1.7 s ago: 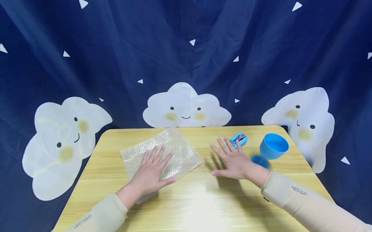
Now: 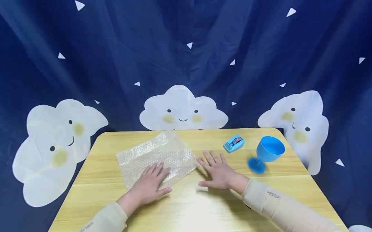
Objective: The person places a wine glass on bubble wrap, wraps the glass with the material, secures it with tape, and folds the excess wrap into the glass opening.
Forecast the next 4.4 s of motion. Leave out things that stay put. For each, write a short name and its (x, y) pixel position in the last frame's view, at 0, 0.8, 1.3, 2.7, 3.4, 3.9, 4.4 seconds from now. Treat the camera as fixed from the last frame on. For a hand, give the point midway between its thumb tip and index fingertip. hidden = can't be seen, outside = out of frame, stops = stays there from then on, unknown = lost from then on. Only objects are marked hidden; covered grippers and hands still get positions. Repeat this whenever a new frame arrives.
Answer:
clear bubble wrap sheet: (157, 162) (157, 162) (157, 162) (163, 162) (166, 163) (169, 164) (172, 164)
left hand: (169, 179) (169, 183) (169, 185) (154, 182) (155, 179) (152, 180) (156, 179)

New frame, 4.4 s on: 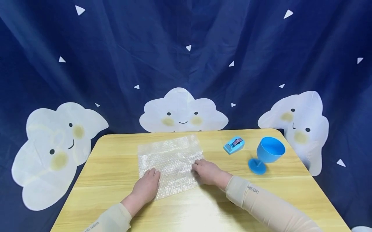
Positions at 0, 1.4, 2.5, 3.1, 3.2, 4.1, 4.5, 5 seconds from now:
clear bubble wrap sheet: (173, 166) (180, 166) (188, 167) (189, 168) (189, 168) (191, 168) stops
left hand: (157, 181) (164, 179) (172, 179) (173, 180) (173, 180) (176, 179) (177, 180) (176, 185)
right hand: (194, 174) (191, 173) (197, 173) (197, 173) (198, 173) (201, 173) (202, 173) (203, 176)

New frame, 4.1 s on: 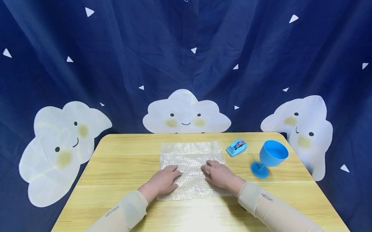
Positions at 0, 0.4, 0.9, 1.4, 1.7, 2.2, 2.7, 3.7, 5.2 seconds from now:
left hand: (178, 180) (179, 181) (178, 186) (177, 185) (178, 183) (175, 176) (174, 175) (173, 181) (169, 184)
right hand: (203, 174) (204, 174) (205, 178) (207, 181) (208, 180) (208, 180) (210, 177) (213, 176) (216, 177)

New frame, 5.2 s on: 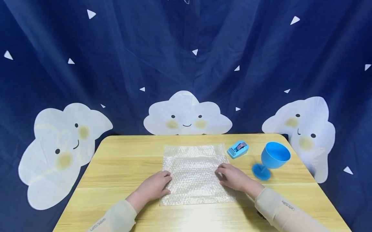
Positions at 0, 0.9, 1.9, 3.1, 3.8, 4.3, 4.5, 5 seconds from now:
right hand: (217, 179) (225, 166) (260, 146) (280, 149) (279, 153) (277, 155) (275, 155) (271, 158)

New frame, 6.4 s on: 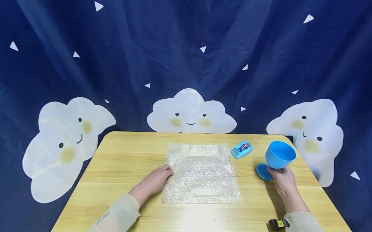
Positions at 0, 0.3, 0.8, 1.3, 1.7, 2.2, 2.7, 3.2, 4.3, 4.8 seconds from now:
blue plastic wine glass: (277, 160) (277, 159) (275, 156) (271, 153) (265, 150) (256, 149) (241, 150) (226, 154) (207, 162) (198, 164)
right hand: (270, 164) (270, 163) (268, 162) (264, 159) (259, 156) (250, 155) (236, 157) (222, 161) (203, 172) (195, 175)

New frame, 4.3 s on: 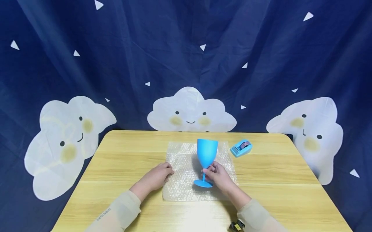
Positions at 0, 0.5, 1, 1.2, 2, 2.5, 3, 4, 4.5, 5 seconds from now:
blue plastic wine glass: (206, 160) (198, 162) (194, 163) (193, 164) (185, 166) (181, 166) (179, 167) stops
left hand: (170, 177) (170, 176) (170, 176) (170, 176) (170, 176) (170, 177) (170, 177) (169, 177) (169, 177) (166, 170)
right hand: (203, 170) (195, 173) (191, 175) (190, 175) (182, 178) (179, 178) (177, 178) stops

